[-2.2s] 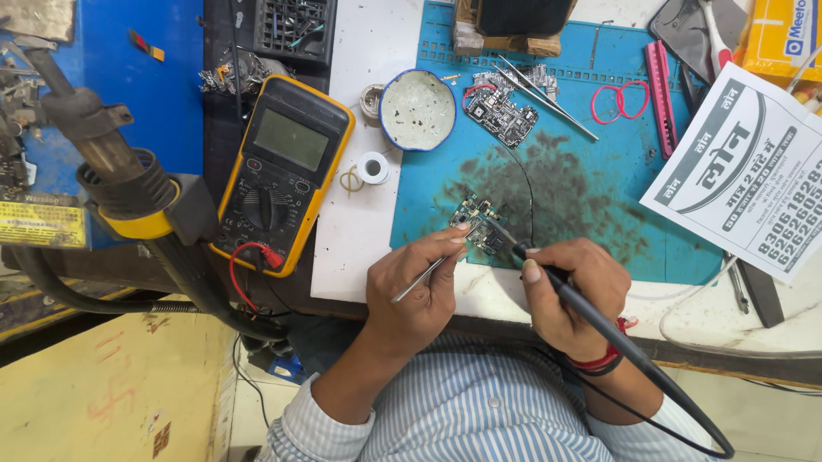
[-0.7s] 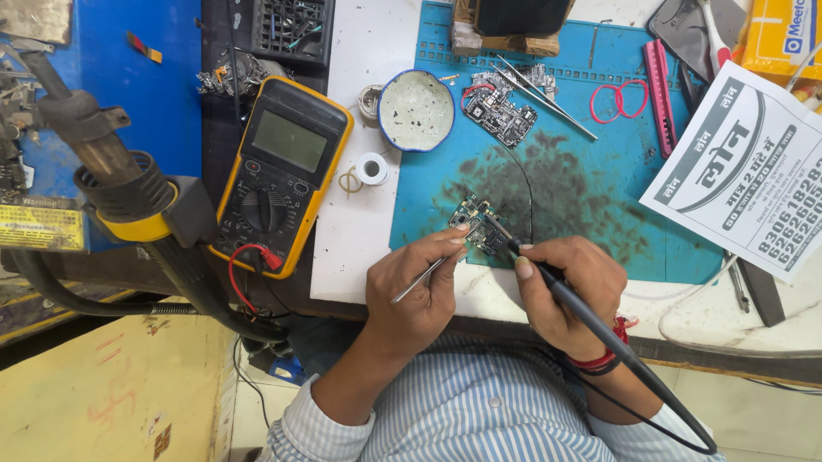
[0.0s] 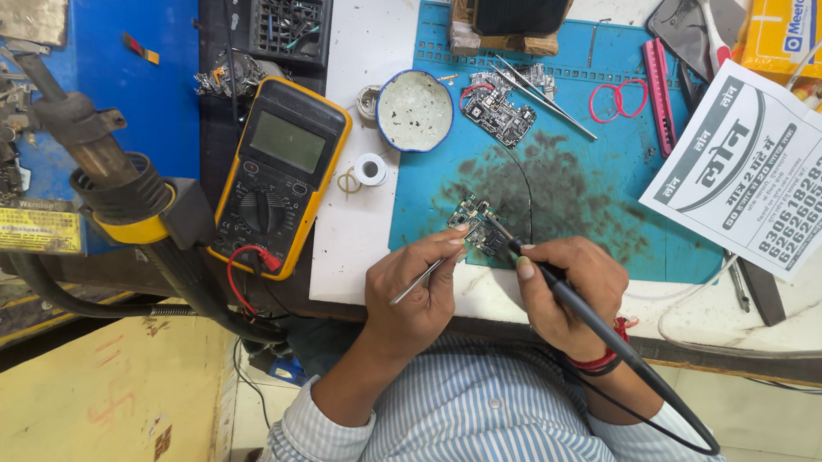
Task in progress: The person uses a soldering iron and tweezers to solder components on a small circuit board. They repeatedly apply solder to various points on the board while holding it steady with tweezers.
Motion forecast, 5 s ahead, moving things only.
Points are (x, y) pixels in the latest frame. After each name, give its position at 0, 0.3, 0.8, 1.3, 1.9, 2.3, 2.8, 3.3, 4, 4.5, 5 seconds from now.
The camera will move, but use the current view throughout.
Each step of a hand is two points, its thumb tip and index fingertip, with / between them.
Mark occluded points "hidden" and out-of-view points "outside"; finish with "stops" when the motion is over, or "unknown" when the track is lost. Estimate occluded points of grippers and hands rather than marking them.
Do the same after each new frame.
black soldering iron: (573, 300) (574, 303) (571, 295) (590, 303) (613, 290) (612, 280) (626, 292) (637, 319) (649, 362) (648, 393) (668, 367)
metal tweezers: (428, 272) (428, 274) hidden hidden (449, 289) (449, 281) (464, 292) (477, 318) (446, 350) (450, 349) (446, 338)
small green circuit board: (479, 225) (480, 226) hidden hidden (499, 242) (497, 233) (512, 246) (525, 276) (504, 316) (505, 314) (501, 304)
right hand: (524, 258)/(533, 253) (522, 259)/(531, 254) (528, 260)/(548, 244) (538, 268)/(560, 254) (557, 260)/(569, 253) (557, 251)/(568, 246) (567, 263)/(579, 257) (583, 289)/(591, 282) (601, 322)/(603, 312) (600, 339)/(603, 334) (630, 325)/(635, 320)

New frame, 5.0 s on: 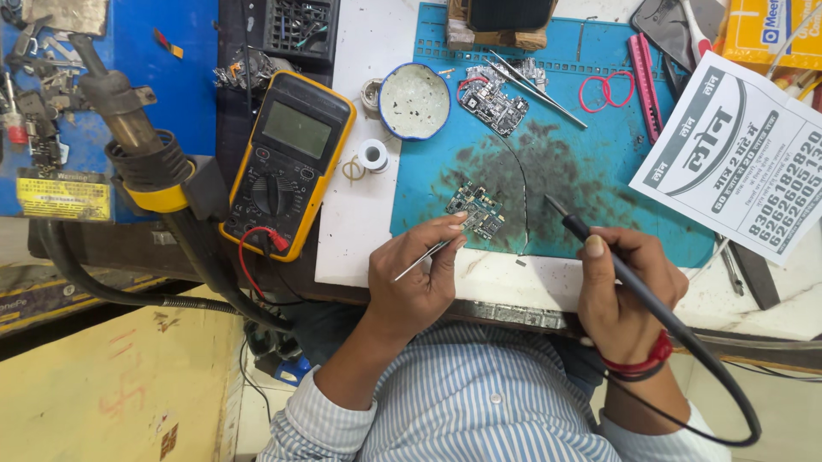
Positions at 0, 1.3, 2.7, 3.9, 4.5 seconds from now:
black soldering iron: (628, 276) (526, 255) (533, 240) (536, 232) (535, 228)
metal tweezers: (429, 253) (409, 244) (372, 160) (363, 147) (365, 138)
small green circuit board: (475, 212) (467, 212) (467, 178) stops
left hand: (459, 236)/(452, 226) (437, 231)/(427, 220) (397, 141)/(390, 132) (387, 131)/(380, 121) (387, 124)/(381, 114)
right hand: (594, 240)/(601, 239) (490, 236)/(517, 198) (497, 225)/(523, 188) (503, 207)/(527, 177) (501, 204)/(523, 171)

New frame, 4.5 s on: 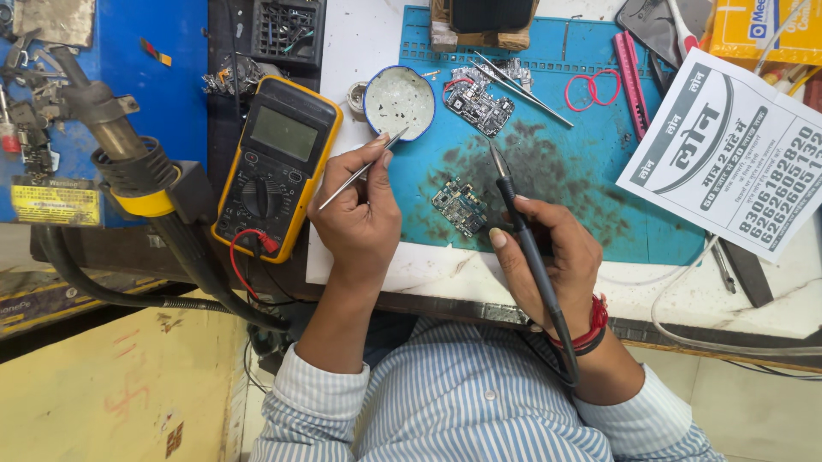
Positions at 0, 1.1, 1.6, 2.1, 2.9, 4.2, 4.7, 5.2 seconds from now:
black soldering iron: (533, 257) (564, 282) (564, 282) (565, 280) (565, 283) (562, 277) (590, 268) (616, 264)
metal tweezers: (361, 171) (418, 228) (416, 230) (416, 228) (415, 229) (415, 227) (416, 208) (576, 104)
small green circuit board: (460, 207) (453, 193) (454, 194) (454, 192) (455, 196) (456, 195) (459, 186) (459, 186)
left hand: (383, 155)/(377, 147) (446, 215)/(442, 207) (445, 215)/(439, 207) (444, 213)/(438, 205) (444, 215)/(438, 206) (444, 213)/(438, 205) (453, 202)/(446, 191) (486, 159)/(465, 109)
right hand: (499, 232)/(520, 200) (522, 248)/(534, 242) (521, 250)/(532, 246) (524, 250)/(532, 246) (524, 251)/(532, 247) (521, 247)/(528, 242) (561, 233)/(572, 224) (604, 234)/(618, 221)

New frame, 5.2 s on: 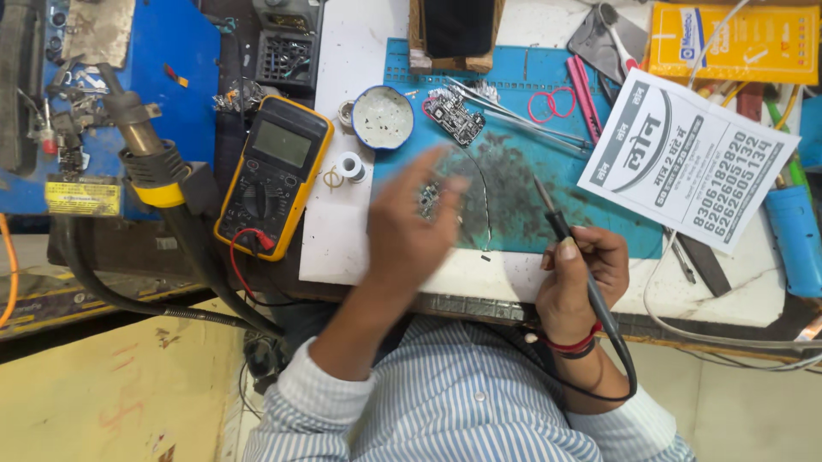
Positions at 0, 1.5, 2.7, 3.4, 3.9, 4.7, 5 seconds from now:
black soldering iron: (582, 272) (517, 296) (525, 287) (525, 285) stops
white solder wire spool: (349, 166) (415, 278) (407, 238) (410, 237) stops
left hand: (457, 178)/(435, 135) (452, 283)/(441, 267) (428, 222)/(412, 225) (429, 220)/(414, 223) stops
right hand: (569, 244)/(581, 233) (480, 273)/(493, 260) (489, 257)/(495, 246) stops

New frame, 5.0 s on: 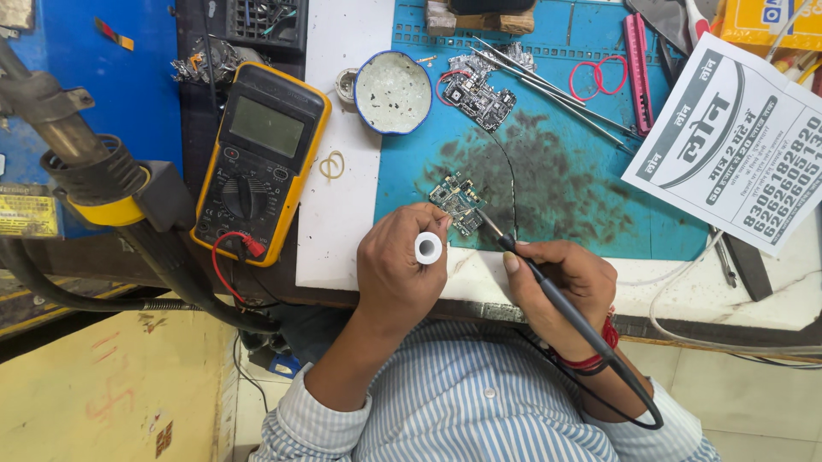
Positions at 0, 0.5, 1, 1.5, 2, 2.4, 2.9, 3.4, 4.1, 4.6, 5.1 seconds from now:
white solder wire spool: (428, 248) (432, 248) (431, 250) (430, 251) (416, 251) (336, 209) (333, 217) stops
left hand: (449, 223)/(431, 231) (451, 223)/(433, 231) (451, 224)/(433, 232) (450, 224)/(434, 232) (441, 225)/(423, 233) (363, 192)/(342, 184) (427, 236)/(412, 222) (466, 242)/(443, 184) (465, 243)/(445, 189) unknown

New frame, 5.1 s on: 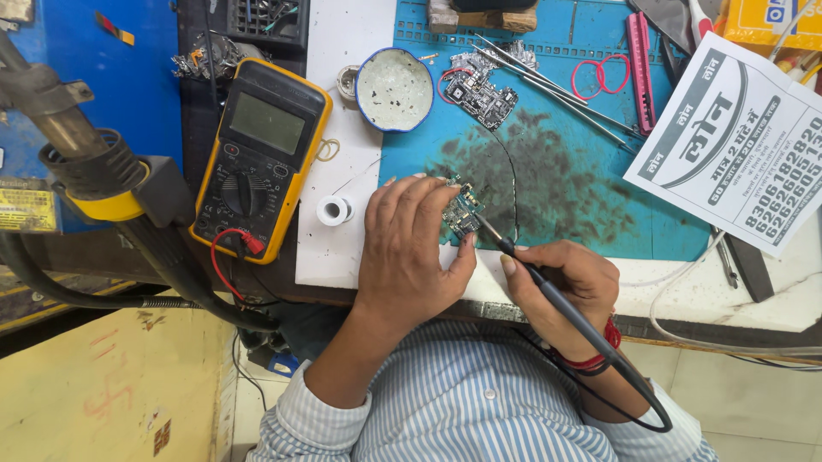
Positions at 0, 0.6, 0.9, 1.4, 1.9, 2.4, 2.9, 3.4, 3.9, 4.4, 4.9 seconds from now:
black soldering iron: (559, 299) (559, 299) (560, 298) (561, 298) (562, 298) (563, 301) (564, 300) (586, 282) (641, 248) (644, 181) (623, 184)
right hand: (514, 261)/(522, 253) (512, 260)/(522, 249) (514, 261)/(522, 249) (515, 259)/(523, 249) (515, 260)/(523, 250) (517, 259)/(525, 251) (518, 260)/(525, 251) (548, 238)/(554, 217) (591, 191)/(594, 182) (609, 146)/(623, 119) (619, 142)/(624, 131)

